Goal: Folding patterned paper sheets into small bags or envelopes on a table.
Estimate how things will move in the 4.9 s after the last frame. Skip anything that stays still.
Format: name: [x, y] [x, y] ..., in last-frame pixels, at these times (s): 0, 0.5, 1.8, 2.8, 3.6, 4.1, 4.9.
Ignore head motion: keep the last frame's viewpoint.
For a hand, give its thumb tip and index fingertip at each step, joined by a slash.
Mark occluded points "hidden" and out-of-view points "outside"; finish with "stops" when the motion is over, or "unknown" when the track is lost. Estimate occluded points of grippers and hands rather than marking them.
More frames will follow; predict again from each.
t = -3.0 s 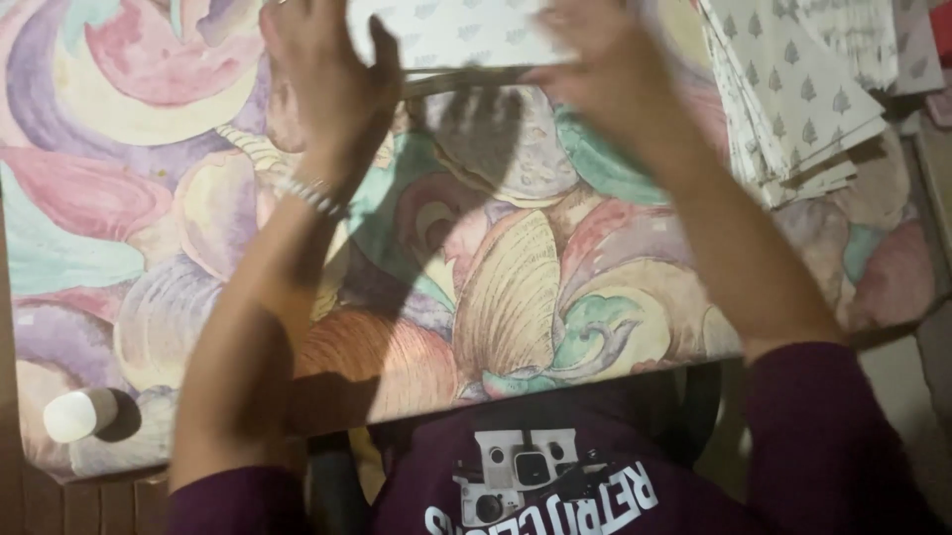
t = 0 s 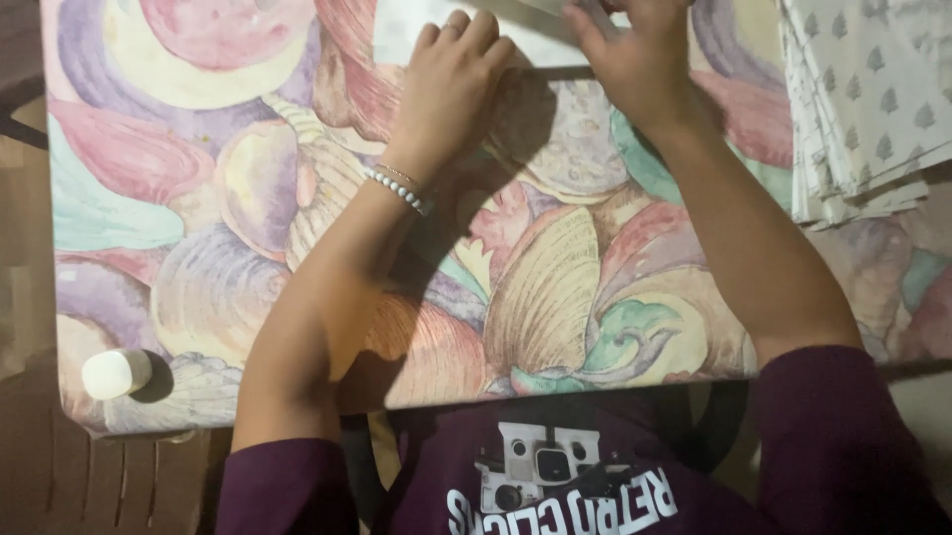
white patterned paper sheet: [528, 22] [548, 112] [513, 84] [525, 74] [525, 76] [524, 67] [537, 66]
left hand: [500, 68]/[499, 63] [437, 46]/[479, 28] [387, 75]/[380, 41] [394, 94]/[401, 85] [393, 97]/[402, 69] [403, 105]/[404, 63] [413, 100]/[419, 71]
right hand: [563, 12]/outside [593, 194]/[589, 183] [644, 118]/[704, 21] [631, 120]/[711, 17] [606, 143]/[654, 67] [598, 142]/[631, 91] [621, 115]/[667, 77]

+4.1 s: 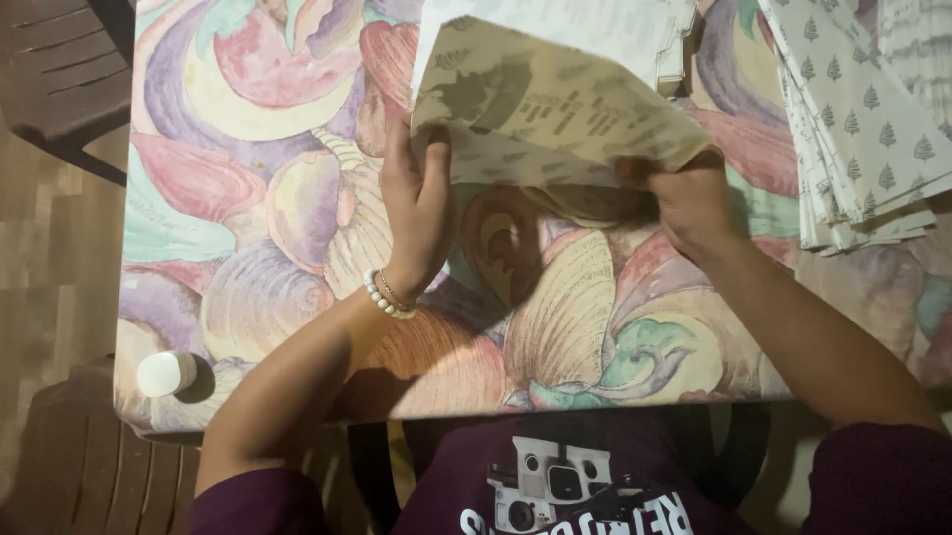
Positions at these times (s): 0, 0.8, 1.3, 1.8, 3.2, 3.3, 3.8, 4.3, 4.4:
white patterned paper sheet: [543, 107] [556, 106] [559, 106] [552, 107] [583, 277] [571, 271] stops
left hand: [438, 139]/[440, 104] [446, 135]/[453, 111] [448, 140]/[450, 111] [447, 142]/[443, 102] [453, 242]/[444, 210] [452, 210]/[447, 175] [470, 192]/[476, 193] [473, 178]/[484, 187] [479, 182]/[485, 188]
right hand: [610, 173]/[639, 129] [630, 150]/[672, 117] [633, 156]/[659, 115] [685, 94]/[723, 53] [563, 182]/[550, 188] [549, 190]/[544, 195] [553, 188]/[548, 186] [549, 195]/[549, 193] [549, 194]/[549, 193]

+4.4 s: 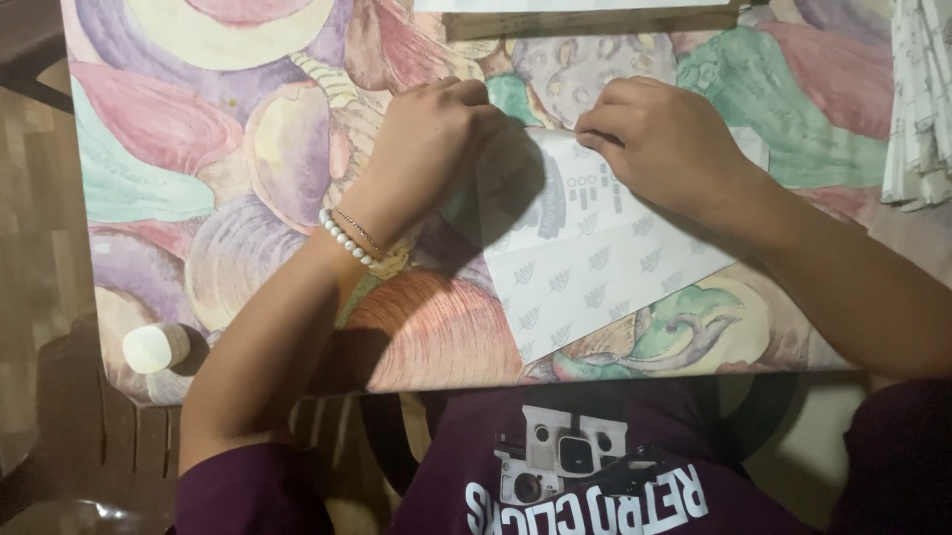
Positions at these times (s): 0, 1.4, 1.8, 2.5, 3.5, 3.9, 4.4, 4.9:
white patterned paper sheet: [601, 233] [606, 193] [604, 185] [579, 112] [595, 88] [596, 74] [599, 95] [593, 96]
left hand: [497, 124]/[505, 131] [520, 140]/[529, 131] [514, 135]/[528, 117] [465, 119]/[479, 88] [471, 123]/[477, 85] [457, 110]/[470, 96] [471, 114]/[480, 114] [471, 117]/[481, 123]
right hand: [581, 138]/[581, 136] [613, 98]/[611, 90] [616, 103]/[618, 81] [695, 99]/[659, 60] [734, 105]/[732, 34] [719, 93]/[756, 37] [760, 20]/outside [642, 23]/[668, 16]

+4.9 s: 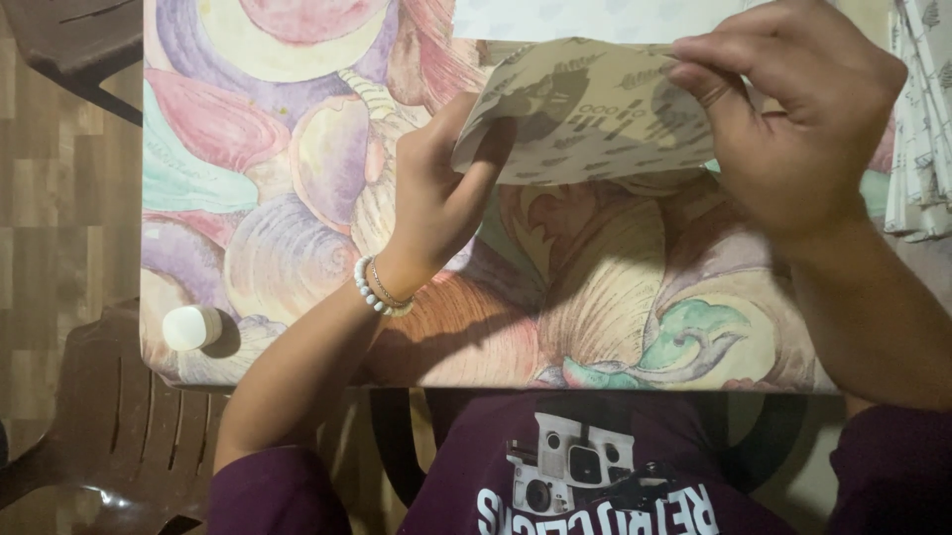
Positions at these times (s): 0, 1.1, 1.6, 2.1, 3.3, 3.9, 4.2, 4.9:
white patterned paper sheet: [610, 113] [601, 231] [599, 234] [595, 237] [594, 239] [598, 244] stops
left hand: [502, 126]/[510, 132] [476, 160]/[490, 121] [507, 139]/[525, 131] [500, 141]/[514, 141] [490, 177]/[490, 164] [510, 204]/[539, 161] [499, 187]/[498, 178] [506, 182]/[503, 186]
right hand: [656, 52]/[678, 48] [603, 142]/[597, 145] [619, 150]/[599, 147] [632, 172]/[590, 152] [623, 167]/[541, 144] [617, 168]/[548, 150] [632, 169]/[555, 145] [617, 165]/[556, 149]

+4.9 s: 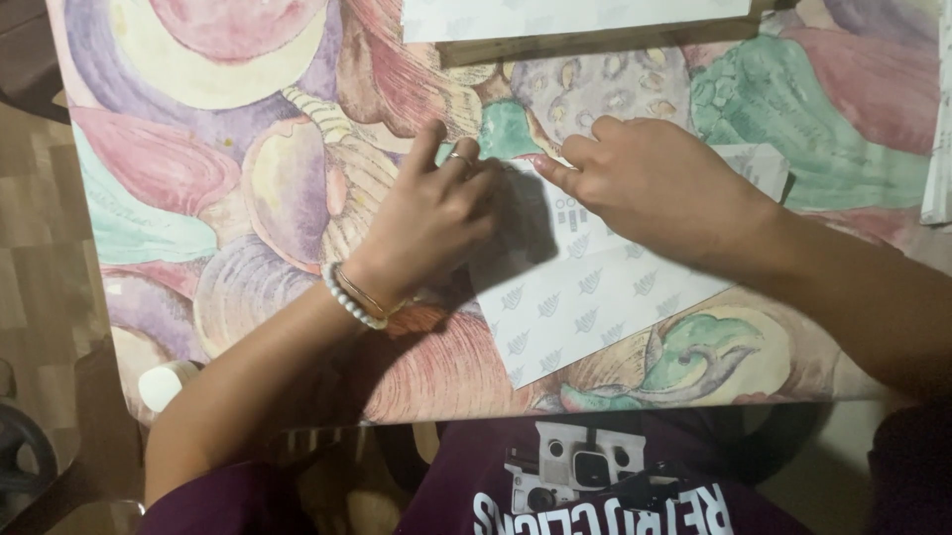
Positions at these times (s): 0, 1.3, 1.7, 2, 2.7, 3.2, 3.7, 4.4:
left hand: [484, 197]/[479, 203] [481, 174]/[477, 182] [467, 195]/[472, 194] [434, 201]/[436, 189] [468, 196]/[480, 181] [474, 186]/[474, 188] [450, 207]/[461, 176] [515, 223]/[549, 172]
right hand: [607, 170]/[537, 155] [606, 166]/[538, 161] [594, 166]/[536, 155] [617, 160]/[535, 154] [610, 169]/[539, 159] [606, 165]/[542, 160] [617, 167]/[541, 161] [599, 174]/[582, 185]

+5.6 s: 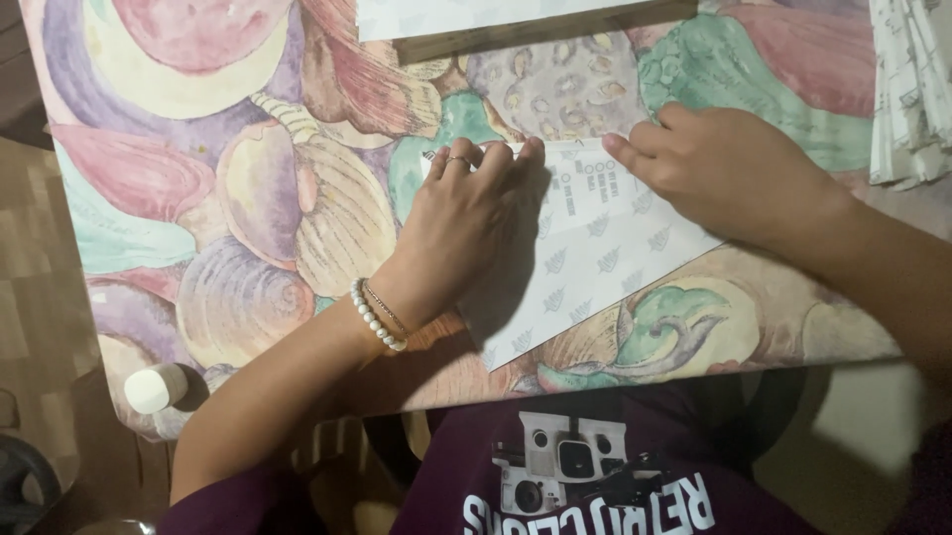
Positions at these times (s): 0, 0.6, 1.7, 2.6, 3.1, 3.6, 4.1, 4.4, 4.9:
white patterned paper sheet: [556, 230] [566, 228] [573, 236] [569, 235] [571, 232] [577, 231] [576, 231] [568, 229] [566, 232]
left hand: [511, 188]/[532, 146] [530, 205]/[567, 145] [553, 196]/[575, 143] [579, 204]/[598, 134] [586, 176]/[610, 130] [600, 179]/[617, 132] [573, 188]/[590, 133] [514, 212]/[509, 153] [438, 185]/[456, 159]
right hand: [681, 154]/[610, 138] [712, 159]/[662, 135] [726, 154]/[648, 129] [710, 153]/[646, 132] [718, 155]/[656, 129] [697, 125]/[702, 84] [770, 154]/[699, 133] [774, 151]/[699, 130] [731, 174]/[692, 137]

